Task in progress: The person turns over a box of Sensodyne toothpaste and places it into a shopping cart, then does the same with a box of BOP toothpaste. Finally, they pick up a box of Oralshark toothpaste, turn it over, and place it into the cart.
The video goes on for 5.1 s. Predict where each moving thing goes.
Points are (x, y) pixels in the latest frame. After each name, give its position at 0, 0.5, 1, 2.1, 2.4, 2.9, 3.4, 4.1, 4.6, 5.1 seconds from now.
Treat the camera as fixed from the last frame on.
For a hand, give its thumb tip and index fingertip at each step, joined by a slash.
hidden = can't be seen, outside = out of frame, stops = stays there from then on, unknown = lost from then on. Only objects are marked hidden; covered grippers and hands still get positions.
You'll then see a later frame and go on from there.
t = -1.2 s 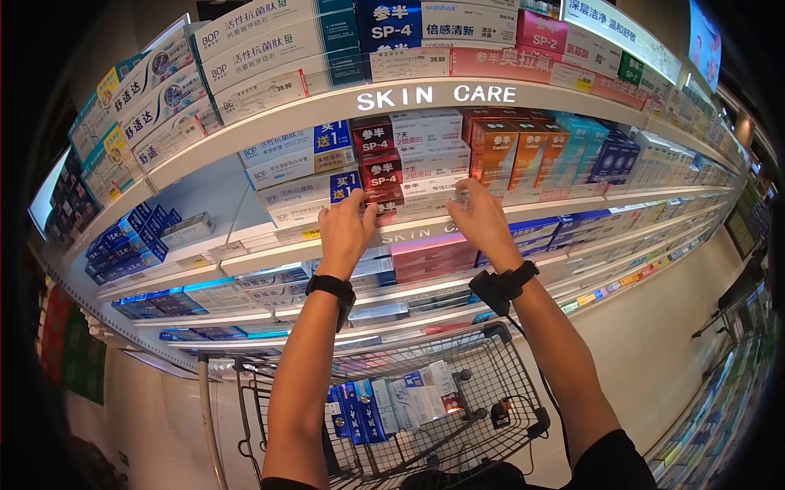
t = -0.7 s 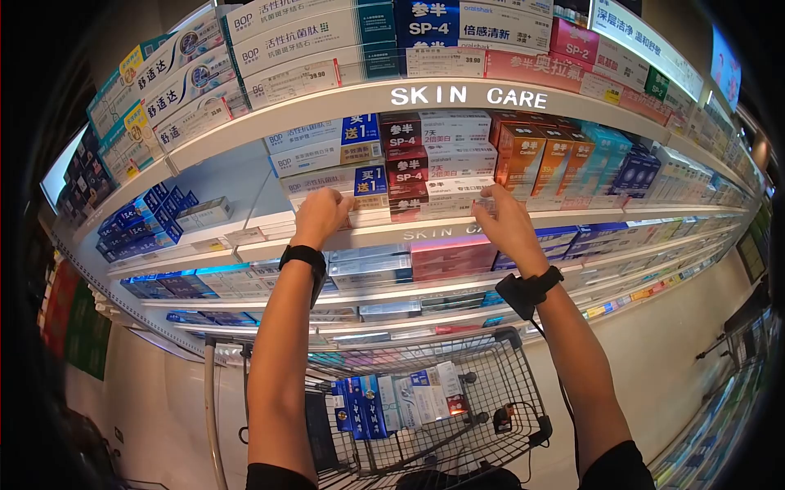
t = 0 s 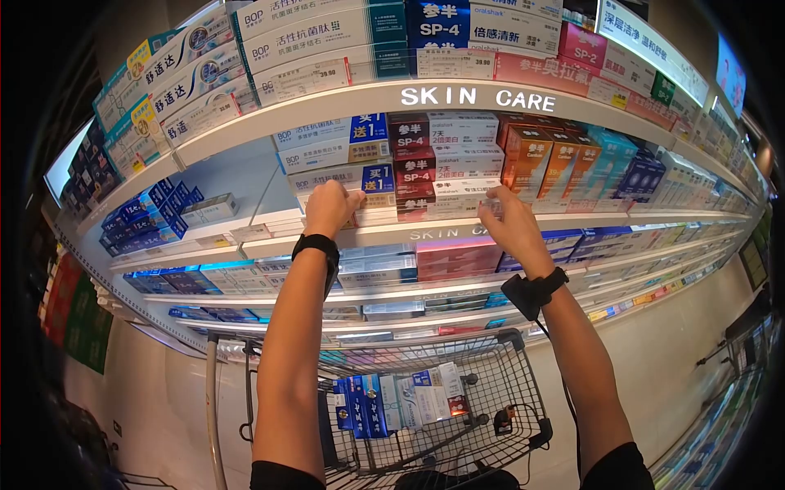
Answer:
red and white Oralshark toothpaste box: (448, 197) (448, 197) (441, 199) (417, 175) (449, 241) (519, 400) (561, 447) (574, 448) (595, 426) (574, 439)
left hand: (361, 196)/(345, 202) (381, 192)/(366, 195) (382, 196)/(382, 194) (358, 191)/(351, 169) (382, 271)/(358, 238) (467, 407)/(450, 379) (517, 454)/(509, 430) (526, 451)/(531, 434) (560, 447)/(554, 413) (528, 468)/(517, 425)
right hand: (484, 210)/(492, 199) (484, 211)/(491, 199) (478, 212)/(485, 200) (482, 202)/(485, 177) (541, 280)/(541, 245) (582, 398)/(585, 378) (604, 440)/(606, 411) (628, 425)/(612, 417) (639, 413)/(619, 404) (626, 421)/(609, 407)

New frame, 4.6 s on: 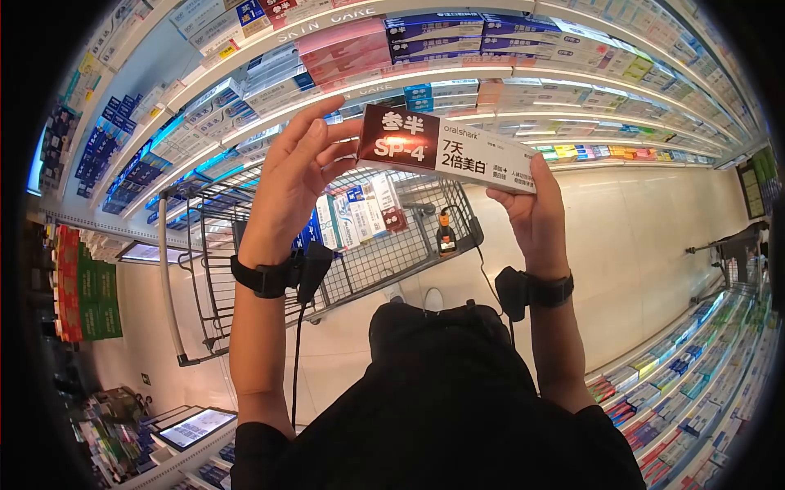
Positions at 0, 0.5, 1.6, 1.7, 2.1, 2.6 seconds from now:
red and white Oralshark toothpaste box: (446, 148) (412, 161) (406, 213) (404, 214) (403, 217) (399, 223)
left hand: (321, 119)/(343, 102) (295, 157)/(310, 127) (333, 228)/(325, 195) (330, 227)/(328, 198) (322, 223)/(329, 204) (318, 226)/(325, 208)
right hand: (542, 157)/(510, 147) (510, 155)/(485, 141) (488, 186)/(468, 169) (488, 186)/(465, 170) (485, 195)/(461, 176) (465, 217)/(457, 186)

